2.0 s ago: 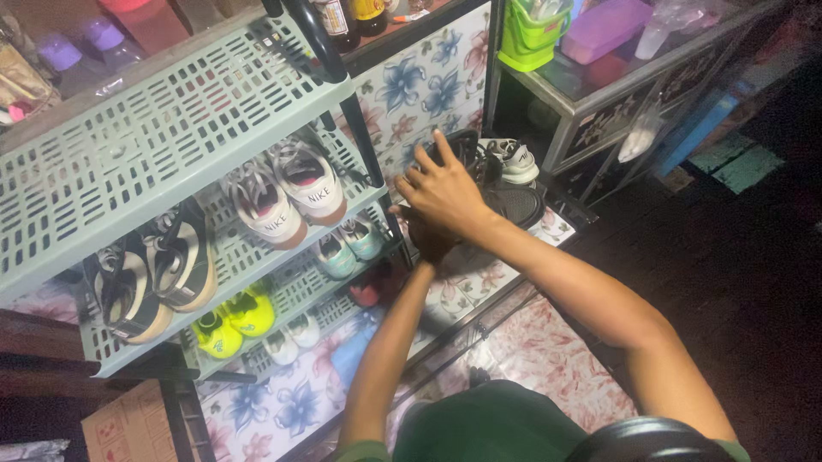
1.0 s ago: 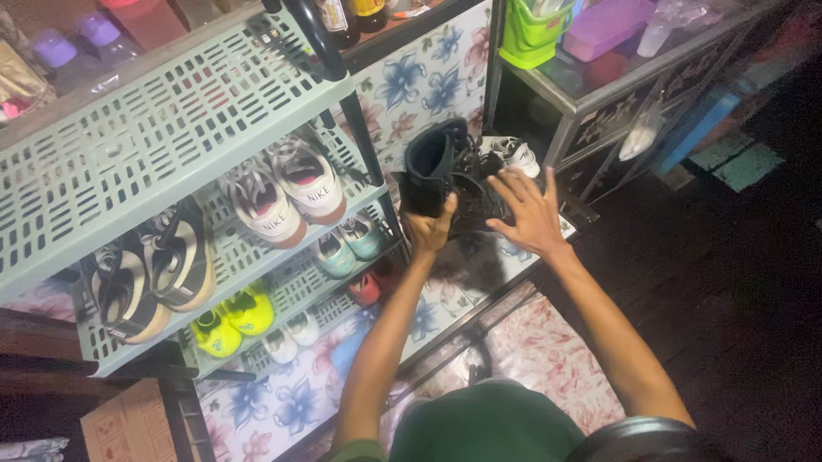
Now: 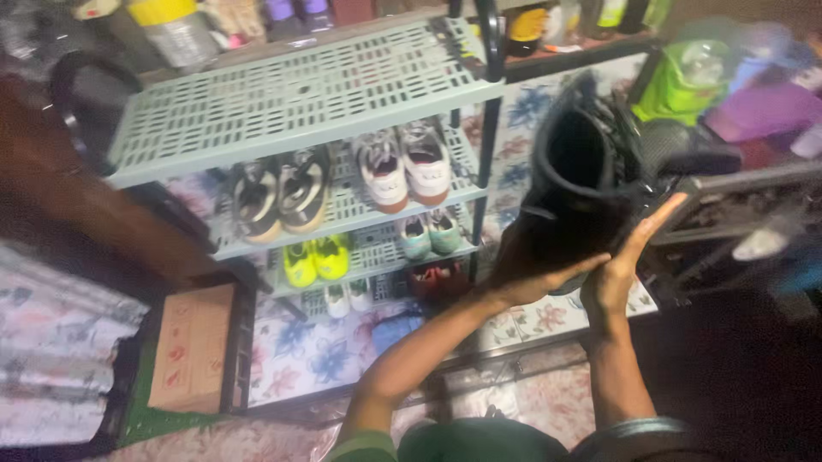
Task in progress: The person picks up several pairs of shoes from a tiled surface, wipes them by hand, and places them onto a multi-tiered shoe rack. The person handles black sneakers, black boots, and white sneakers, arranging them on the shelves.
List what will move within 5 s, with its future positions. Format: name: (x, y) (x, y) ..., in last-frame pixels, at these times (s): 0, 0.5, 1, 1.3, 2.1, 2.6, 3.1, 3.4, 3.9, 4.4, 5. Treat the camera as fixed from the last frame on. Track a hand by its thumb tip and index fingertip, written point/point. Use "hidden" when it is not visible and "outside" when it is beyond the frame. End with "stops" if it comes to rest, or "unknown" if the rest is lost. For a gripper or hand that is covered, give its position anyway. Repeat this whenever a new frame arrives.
black lace-up boot: (593, 180) (356, 147) (202, 100) (152, 67) (164, 68) (162, 69) (166, 69) (173, 75) (171, 71) (167, 69) (170, 76)
left hand: (602, 260)/(583, 217) (419, 228)/(409, 211) (225, 193)/(131, 144) (108, 93)/(5, 35) (141, 95)/(82, 61) (138, 93)/(57, 54) (144, 95)/(67, 53) (145, 93)/(72, 53) (148, 90)/(70, 50) (145, 89)/(70, 49) (194, 140)/(115, 105)
right hand: (648, 229)/(678, 200) (409, 231)/(449, 143) (247, 229)/(237, 119) (156, 144)/(140, 50) (174, 131)/(170, 64) (170, 127)/(163, 58) (169, 123)/(155, 51) (173, 123)/(159, 51) (170, 121)/(162, 46) (172, 119)/(163, 44) (201, 150)/(192, 103)

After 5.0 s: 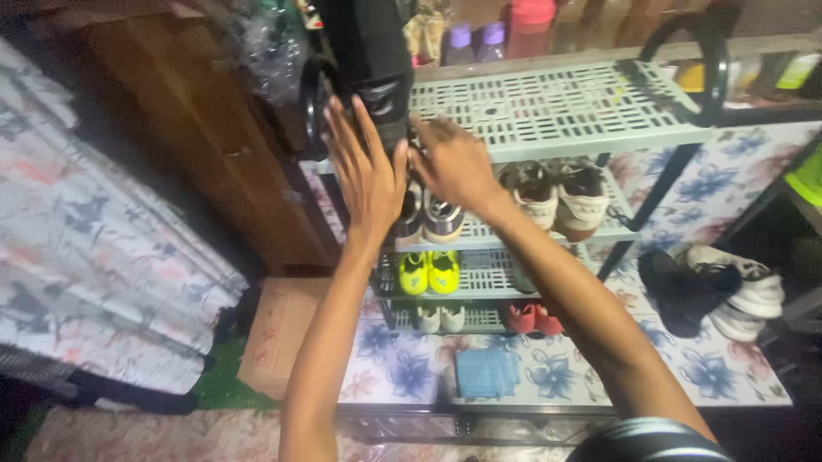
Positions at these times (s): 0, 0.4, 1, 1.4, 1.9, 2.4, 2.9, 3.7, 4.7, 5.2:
black lace-up boot: (683, 290) (683, 290) (683, 290) (683, 290) (683, 290) (683, 290) (688, 282) (682, 300) (664, 328) (721, 292)
left hand: (405, 142)/(356, 103) (479, 260)/(468, 223) (534, 383)/(531, 359) (539, 385)/(531, 358) (630, 381)/(629, 353) (683, 368)/(689, 330) (692, 352)/(694, 309) (689, 346)/(677, 298) (660, 368)/(654, 318) (735, 329)/(730, 275)
right hand: (406, 153)/(411, 109) (479, 264)/(465, 234) (539, 386)/(535, 361) (534, 385)/(531, 359) (631, 370)/(637, 347) (694, 338)/(721, 313) (692, 308)/(715, 290) (690, 300)/(708, 309) (654, 347)/(693, 334) (734, 298)/(746, 296)

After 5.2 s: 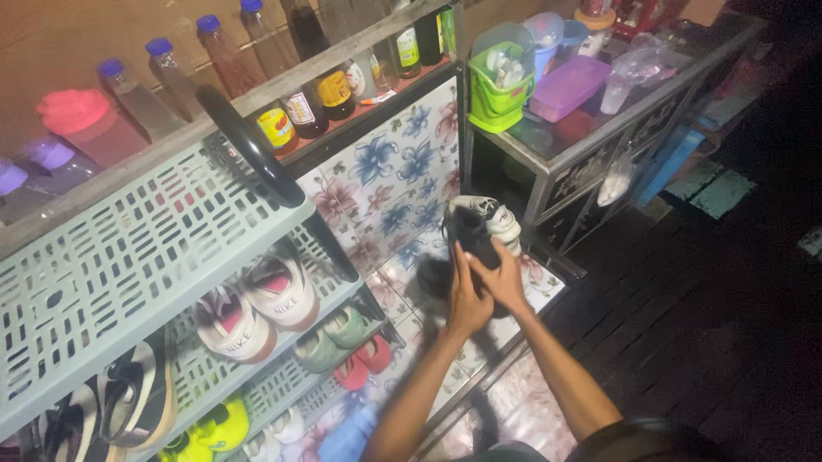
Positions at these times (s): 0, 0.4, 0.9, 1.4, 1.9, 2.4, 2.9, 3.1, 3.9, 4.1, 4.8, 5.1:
black lace-up boot: (467, 250) (493, 204) (503, 213) (500, 221) (509, 224) (520, 219) (533, 185) (532, 185) (618, 172) (624, 173) (563, 184) (565, 188)
left hand: (486, 284)/(455, 245) (514, 247)/(485, 181) (518, 253)/(468, 176) (515, 234)/(482, 177) (532, 261)/(494, 175) (578, 252)/(551, 143) (562, 265)/(535, 198) (557, 254)/(537, 205) (477, 224)/(431, 156) (475, 226)/(425, 154) (577, 269)/(543, 184) (591, 281)/(560, 181)
right hand: (471, 259)/(481, 245) (498, 199)/(524, 167) (520, 204)/(532, 166) (488, 224)/(555, 157) (521, 194)/(592, 138) (537, 174)/(632, 130) (571, 144)/(674, 100) (576, 142)/(679, 99) (675, 130)/(815, 102) (692, 127)/outside (620, 144)/(727, 115) (608, 158)/(713, 124)

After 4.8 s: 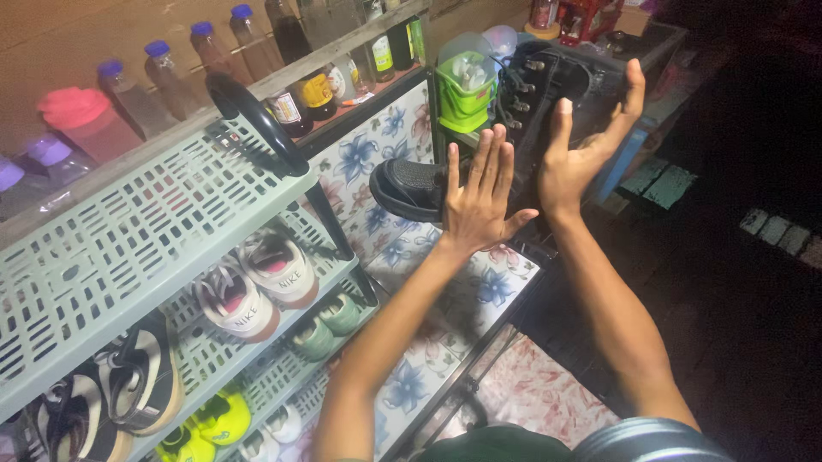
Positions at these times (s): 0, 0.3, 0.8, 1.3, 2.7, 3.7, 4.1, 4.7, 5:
black lace-up boot: (520, 144) (522, 147) (517, 152) (515, 169) (504, 136) (458, 146) (451, 181) (445, 193) (446, 198)
left hand: (537, 210)/(504, 141) (549, 216)/(517, 135) (570, 234)/(525, 106) (539, 220)/(480, 118) (528, 197)/(488, 134) (442, 179)/(436, 171) (424, 201)/(394, 169) (404, 205)/(383, 175) (404, 205)/(387, 174)
right hand: (559, 103)/(630, 71) (551, 115)/(621, 78) (546, 127)/(620, 82) (555, 143)/(540, 76) (520, 110)/(581, 83) (434, 223)/(443, 168) (489, 214)/(521, 161) (567, 157)/(589, 110) (561, 159)/(579, 116)

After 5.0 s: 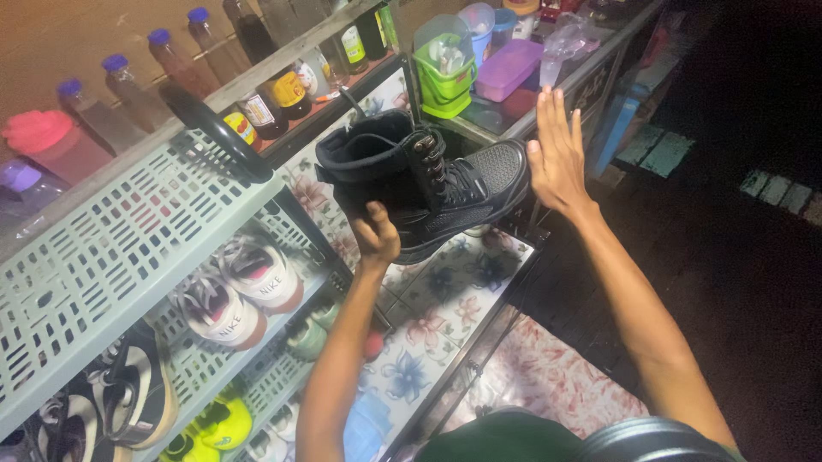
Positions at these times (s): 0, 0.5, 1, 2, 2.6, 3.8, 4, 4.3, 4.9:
black lace-up boot: (417, 190) (413, 200) (435, 228) (426, 225) (432, 236) (427, 210) (423, 213) (406, 224) (417, 224)
left hand: (374, 201)/(356, 171) (372, 214)/(360, 187) (415, 236)/(411, 238) (394, 229)/(390, 208) (383, 216)/(393, 196) (393, 228)/(390, 214) (384, 231)/(375, 207) (377, 247)/(341, 219) (377, 252)/(348, 225)
right hand: (531, 139)/(545, 93) (514, 159)/(496, 155) (464, 223)/(452, 211) (395, 168)/(382, 142) (343, 229)/(340, 164) (405, 241)/(433, 235) (415, 251)/(464, 226) (474, 228)/(457, 187) (519, 187)/(518, 161)

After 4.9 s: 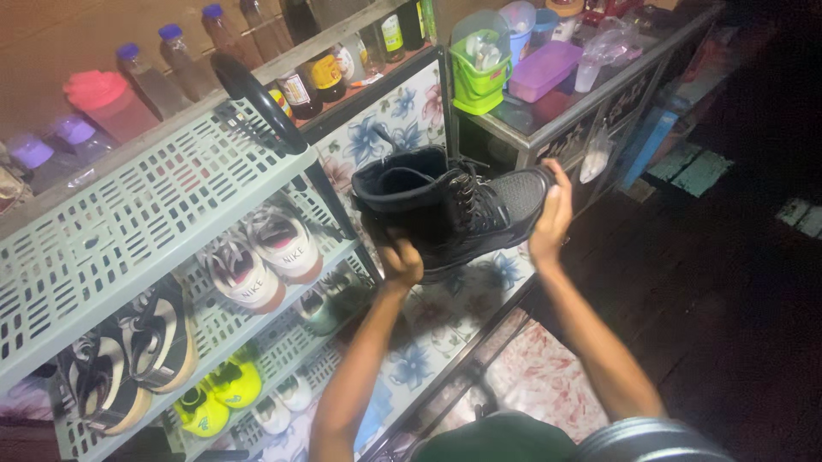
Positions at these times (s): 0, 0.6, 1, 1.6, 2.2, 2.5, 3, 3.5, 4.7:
black lace-up boot: (443, 214) (394, 182) (134, 224) outside outside outside outside outside hidden
left hand: (402, 236)/(377, 207) (361, 258)/(309, 227) (109, 379)/outside outside outside outside (97, 324)/(37, 307) (405, 352)/(378, 321) (470, 257)/(452, 234)
right hand: (551, 186)/(553, 160) (447, 203)/(460, 150) (175, 351)/(162, 226) outside outside outside (104, 312)/(31, 273) (386, 341)/(378, 314) (479, 209)/(475, 181)

